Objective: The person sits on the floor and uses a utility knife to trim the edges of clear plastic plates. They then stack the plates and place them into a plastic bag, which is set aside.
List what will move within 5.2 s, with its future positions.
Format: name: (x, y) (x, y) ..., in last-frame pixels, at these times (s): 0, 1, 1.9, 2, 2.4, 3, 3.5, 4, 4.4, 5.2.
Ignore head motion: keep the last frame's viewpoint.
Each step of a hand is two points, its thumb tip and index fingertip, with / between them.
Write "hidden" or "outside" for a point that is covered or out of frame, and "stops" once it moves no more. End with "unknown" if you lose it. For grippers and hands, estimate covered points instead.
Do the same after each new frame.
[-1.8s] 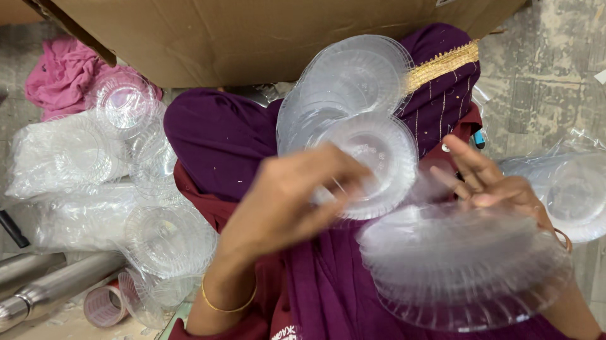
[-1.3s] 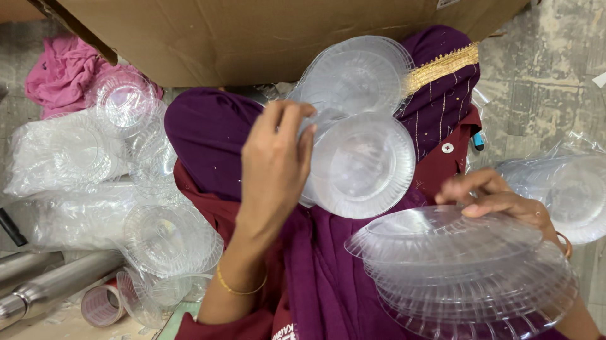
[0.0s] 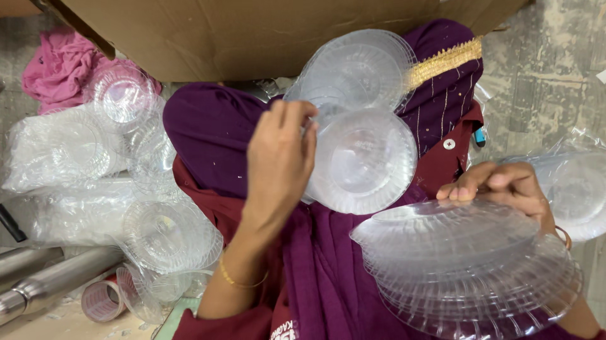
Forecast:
clear plastic plate: (360, 161) (361, 154) (415, 218) (420, 215) hidden hidden hidden hidden hidden hidden
clear plastic plate: hidden hidden hidden hidden hidden hidden (368, 163) (339, 141) (366, 159) hidden
left hand: (313, 123)/(310, 111) (329, 122)/(330, 105) (383, 215)/(390, 190) (392, 219)/(399, 193) (318, 127)/(314, 118) (319, 113)/(322, 97) (354, 152)/(345, 116) (303, 114)/(303, 107) (322, 128)/(317, 121) (339, 161)/(345, 143)
right hand: (506, 214)/(494, 183) (555, 251)/(473, 201) (510, 258)/(484, 208) (508, 253)/(478, 209) (537, 258)/(458, 208) (531, 217)/(460, 205) (486, 210)/(459, 188) (499, 231)/(449, 199) (518, 218)/(455, 199) (508, 209)/(465, 200)

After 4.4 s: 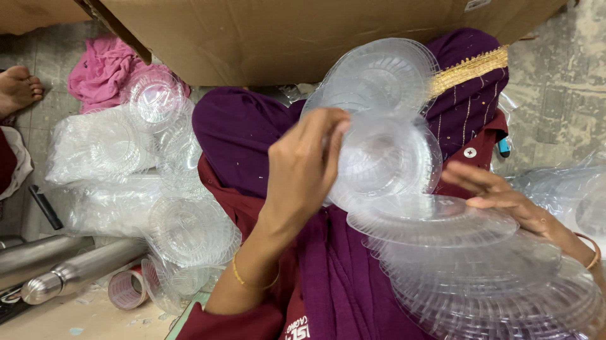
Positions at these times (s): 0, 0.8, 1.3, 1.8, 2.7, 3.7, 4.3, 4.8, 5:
stack of clear plastic plates: (478, 269) (480, 267) (476, 251) (458, 209) (449, 183) (231, 144) (223, 142) (200, 114) (182, 106)
left hand: (342, 129)/(337, 123) (356, 162)/(364, 145) (349, 132)/(341, 124) (346, 110)/(339, 102) (404, 259)/(391, 182) (230, 183)/(169, 168) (220, 173)/(169, 148) (169, 137)/(149, 127) (141, 132)/(128, 121)
right hand: (540, 228)/(473, 206) (530, 218)/(484, 208) (536, 231)/(479, 203) (476, 178)/(432, 162) (454, 176)/(439, 144) (270, 142)/(236, 98) (263, 138)/(223, 90) (215, 105)/(203, 65) (203, 96)/(197, 54)

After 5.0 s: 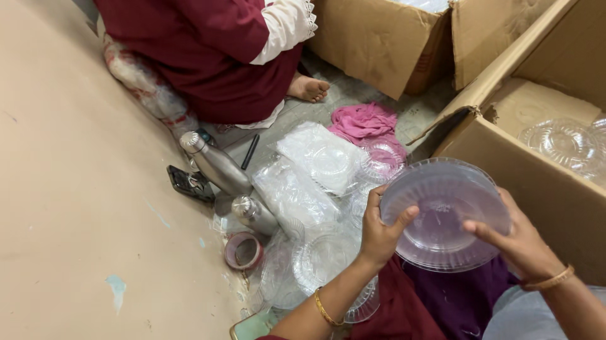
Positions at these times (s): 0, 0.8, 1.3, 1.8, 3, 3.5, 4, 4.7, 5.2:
stack of clear plastic plates: (444, 215) (471, 260) (460, 254) (469, 212) (527, 216) outside outside outside outside
left hand: (415, 211)/(397, 189) (434, 258)/(426, 229) (434, 258)/(417, 227) (441, 234)/(407, 183) (532, 220)/(529, 216) outside outside (601, 274)/(593, 280) (454, 175)/(454, 183)
right hand: (469, 225)/(475, 190) (496, 272)/(498, 228) (483, 278)/(500, 230) (497, 228)/(477, 199) (545, 232)/(502, 208) (599, 239)/(552, 210) outside/(604, 210) outside/(593, 218) outside

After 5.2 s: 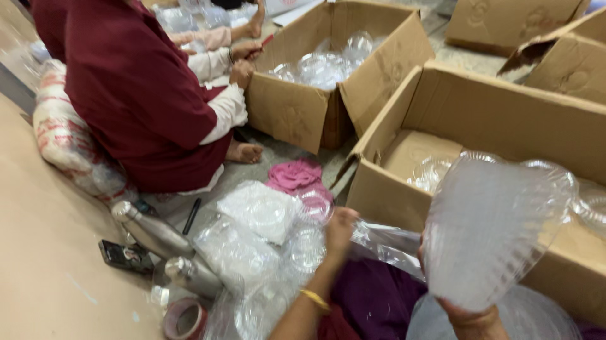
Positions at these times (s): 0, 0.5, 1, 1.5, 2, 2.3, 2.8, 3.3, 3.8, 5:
stack of clear plastic plates: (492, 231) (506, 223) (375, 245) (425, 221) (429, 243) (452, 239) (467, 248) (423, 279) outside (385, 322)
clear plastic bag: (386, 247) (361, 246) (332, 287) (367, 284) (370, 277) (368, 271) (363, 273) (350, 250) (348, 259) (372, 230)
left hand: (353, 200)/(357, 207) (345, 233)/(336, 210) (296, 258)/(302, 256) (337, 308)/(349, 300) (382, 261)/(352, 253) (346, 266)/(352, 232) (353, 253)/(348, 243) (341, 238)/(331, 240) (344, 234)/(340, 242) (372, 266)/(359, 259)
right hand: (485, 240)/(458, 222) (504, 233)/(475, 218) (382, 246)/(385, 239) (434, 233)/(438, 220) (442, 257)/(431, 246) (463, 257)/(449, 245) (482, 267)/(463, 252) (441, 285)/(439, 259) outside/(380, 293) (390, 249)/(400, 224)

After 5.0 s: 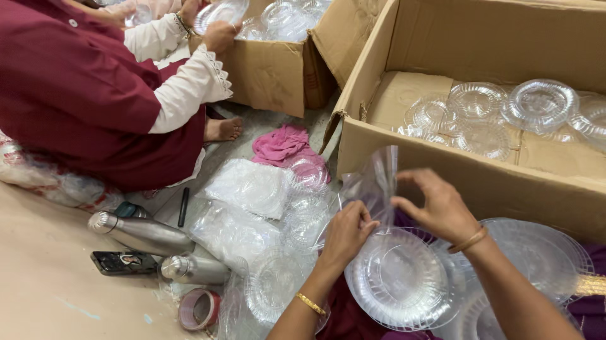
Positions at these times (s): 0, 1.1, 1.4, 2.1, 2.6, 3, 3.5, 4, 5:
stack of clear plastic plates: (398, 278) (398, 278) (398, 278) (392, 278) (388, 278) (387, 291) (420, 330) (420, 336) (405, 287)
clear plastic bag: (371, 189) (342, 198) (361, 205) (364, 215) (372, 207) (369, 210) (383, 223) (384, 223) (384, 210)
left hand: (377, 224)/(363, 220) (316, 203)/(325, 187) (320, 223)/(326, 182) (334, 239)/(313, 212) (360, 256)/(327, 224) (326, 228)/(317, 202) (344, 259)/(351, 215) (348, 276)/(370, 242) (340, 265)/(338, 256)
right hand: (392, 205)/(400, 177) (382, 218)/(366, 213) (401, 213)/(379, 183) (390, 250)/(412, 232) (392, 262)/(397, 238) (405, 271)/(398, 244) (448, 308)/(436, 261) (437, 313)/(442, 247) (428, 277)/(429, 249)

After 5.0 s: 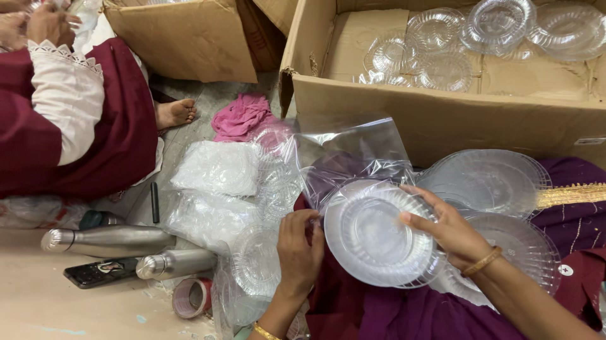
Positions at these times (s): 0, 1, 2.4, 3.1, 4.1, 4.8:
stack of clear plastic plates: (381, 233) (373, 250) (371, 239) (367, 196) (485, 304) (542, 322)
clear plastic bag: (352, 162) (351, 173) (348, 174) (348, 179) (484, 211) (496, 219)
left hand: (318, 225)/(314, 218) (309, 219)/(316, 197) (300, 236)/(321, 198) (322, 218)/(320, 215) (446, 273)/(448, 228) (492, 300)/(509, 233)
right hand: (403, 218)/(402, 191) (389, 230)/(396, 184) (382, 214)/(381, 162) (391, 190)/(397, 172) (523, 286)/(529, 249) (558, 284)/(543, 246)

